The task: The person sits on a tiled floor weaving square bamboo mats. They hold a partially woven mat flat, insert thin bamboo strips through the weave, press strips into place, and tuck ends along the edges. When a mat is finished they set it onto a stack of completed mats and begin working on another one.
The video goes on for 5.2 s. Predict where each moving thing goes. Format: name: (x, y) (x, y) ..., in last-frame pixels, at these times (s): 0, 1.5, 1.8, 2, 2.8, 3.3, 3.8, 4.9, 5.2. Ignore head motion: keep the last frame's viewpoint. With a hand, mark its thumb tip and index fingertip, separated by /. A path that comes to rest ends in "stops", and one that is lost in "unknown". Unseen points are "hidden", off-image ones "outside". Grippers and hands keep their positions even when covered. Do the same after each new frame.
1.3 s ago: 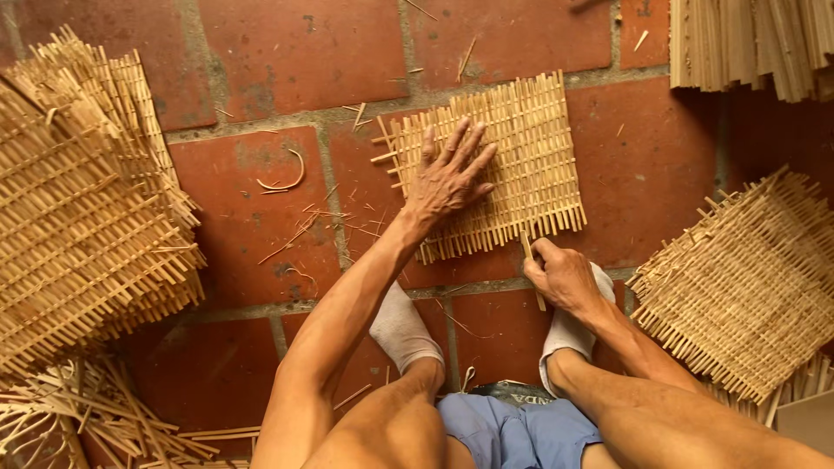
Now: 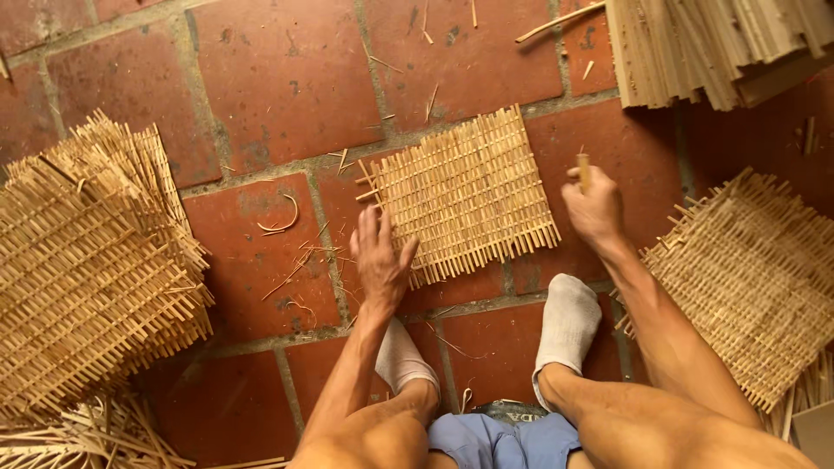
flat bamboo stick tool: (585, 180) hidden (564, 238) (555, 252) (644, 263) (654, 273) (631, 278) (481, 163) (450, 169)
woven bamboo mat: (463, 197) hidden hidden hidden (720, 348) stops
woven bamboo mat: (76, 287) (128, 254) (110, 249) (96, 248) (311, 201) (388, 234) (461, 242) (475, 257) (479, 255)
left hand: (420, 232)/(387, 205) outside outside outside (133, 312)/(132, 286) (261, 264)/(260, 264) (537, 281)/(548, 251) (523, 325)/(521, 276) (502, 317)/(498, 266)

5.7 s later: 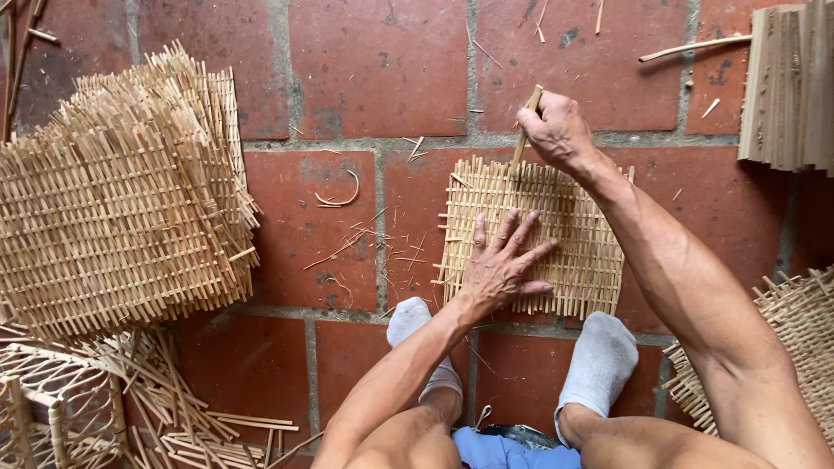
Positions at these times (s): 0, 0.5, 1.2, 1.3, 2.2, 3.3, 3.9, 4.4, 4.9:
flat bamboo stick tool: (525, 130) (502, 122) (517, 121) (560, 116) (676, 178) (679, 190) (644, 193) (690, 284) (635, 350)
woven bamboo mat: (534, 238) (529, 238) (525, 239) (524, 240) (533, 255) (537, 258) (539, 262) (540, 261) (547, 244)
left hand: (553, 289)/(557, 238) (545, 291)/(550, 239) (540, 288)/(547, 238) (542, 291)/(547, 242) (567, 308)/(575, 259) (581, 306)/(581, 256) (583, 311)/(584, 261) (583, 302)/(588, 254) (601, 258)/(632, 234)
right hand: (516, 104)/(523, 120) (495, 96)/(502, 117) (507, 96)/(510, 117) (550, 95)/(552, 118) (676, 158)/(666, 182) (651, 194)/(648, 195) (628, 202)/(639, 211) (680, 284)/(670, 284) (634, 348)/(640, 361)

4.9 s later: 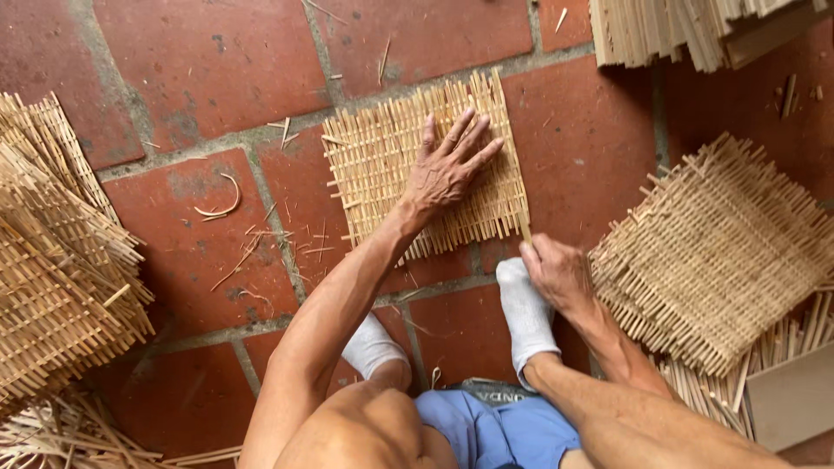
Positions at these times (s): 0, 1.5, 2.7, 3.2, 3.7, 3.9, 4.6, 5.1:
flat bamboo stick tool: (530, 248) (466, 263) (433, 268) (429, 269) (434, 274) (488, 266) (551, 215) (527, 194)
woven bamboo mat: (426, 169) (441, 165) (445, 166) (445, 166) (445, 169) (445, 172) (459, 167) (462, 160)
left hand: (481, 169)/(498, 136) (442, 189)/(444, 143) (425, 205)/(426, 155) (425, 202)/(427, 154) (422, 202)/(423, 154) (437, 200)/(439, 156) (477, 203)/(482, 157) (507, 209)/(507, 155)
right hand: (528, 246)/(538, 257) (468, 270)/(481, 275) (427, 265)/(441, 270) (421, 266)/(434, 265) (430, 273)/(439, 272) (480, 262)/(489, 264) (545, 223)/(546, 230) (533, 208)/(543, 206)

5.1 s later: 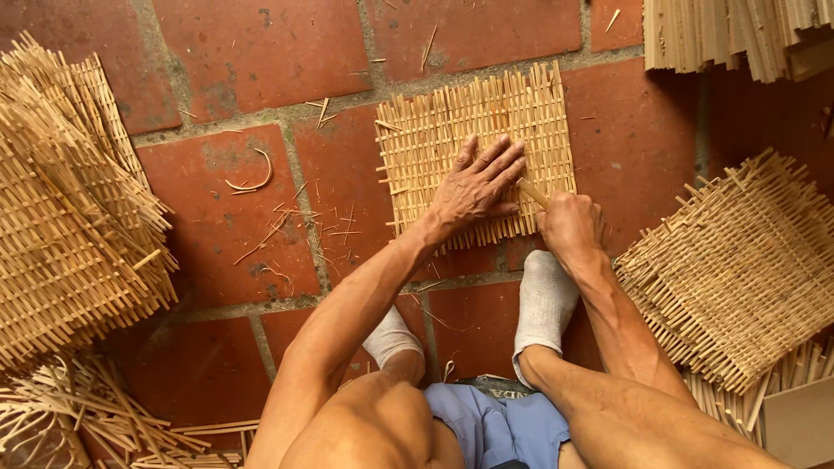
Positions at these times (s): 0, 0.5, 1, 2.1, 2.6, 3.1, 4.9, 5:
flat bamboo stick tool: (541, 198) (589, 166) (474, 259) (439, 270) (427, 267) (581, 143) hidden hidden
woven bamboo mat: (50, 248) (50, 248) (50, 248) (50, 248) (50, 248) (50, 248) outside outside
left hand: (519, 211)/(523, 156) (495, 199)/(485, 149) (419, 206)/(415, 174) (411, 203)/(416, 181) (409, 205)/(416, 183) (390, 205)/(379, 178) outside outside
right hand: (545, 212)/(555, 211) (571, 175)/(580, 171) (466, 249)/(476, 263) (428, 259)/(442, 265) (417, 257)/(431, 264) (573, 157)/(572, 159) unknown

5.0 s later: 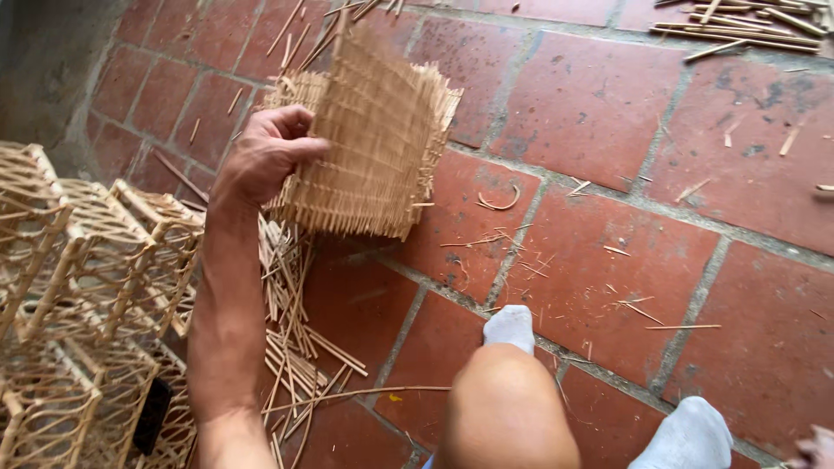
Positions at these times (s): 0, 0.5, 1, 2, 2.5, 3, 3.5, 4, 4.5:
flat bamboo stick tool: hidden (769, 320) (817, 353) (790, 228) (737, 227) (702, 221) (707, 206) (665, 215) (658, 197)
woven bamboo mat: (365, 137) (642, 249) (657, 311) (651, 311) (652, 314) (658, 314) stops
left hand: (325, 146)/(324, 136) (562, 235)/(566, 228) (605, 301)/(593, 285) (699, 411)/(738, 371) (680, 391)/(715, 348) (666, 376)/(695, 333) (666, 375)/(695, 331) (649, 364)/(673, 319) (649, 365)/(675, 321)
right hand: (792, 415)/(784, 409) (773, 321)/(749, 320) (799, 352)/(798, 381) (777, 219)/(779, 238) (726, 212)/(730, 232) (700, 202)/(701, 217) (697, 195)/(694, 214) (666, 195)/(667, 212) (648, 185)/(647, 201)

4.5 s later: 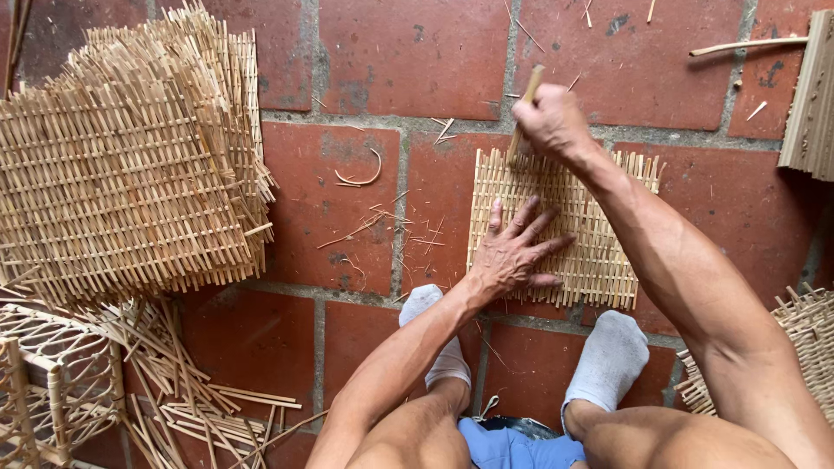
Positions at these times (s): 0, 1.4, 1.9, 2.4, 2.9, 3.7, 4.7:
flat bamboo stick tool: (524, 113) (607, 129) (595, 131) (607, 133) (680, 137) (640, 321) (633, 285)
woven bamboo mat: (560, 229) (556, 232) (556, 234) (555, 234) (554, 232) (557, 206) (560, 207)
left hand: (559, 286)/(572, 235) (580, 290)/(596, 237) (578, 290)/(593, 237) (577, 291)/(591, 237) (575, 291)/(589, 238) (618, 229)/(633, 185) (614, 237)/(635, 208)
right hand: (509, 101)/(514, 121) (599, 105)/(601, 129) (592, 106)/(593, 127) (601, 113)/(600, 134) (675, 122)/(667, 147) (638, 329)/(640, 318) (635, 284)/(640, 298)

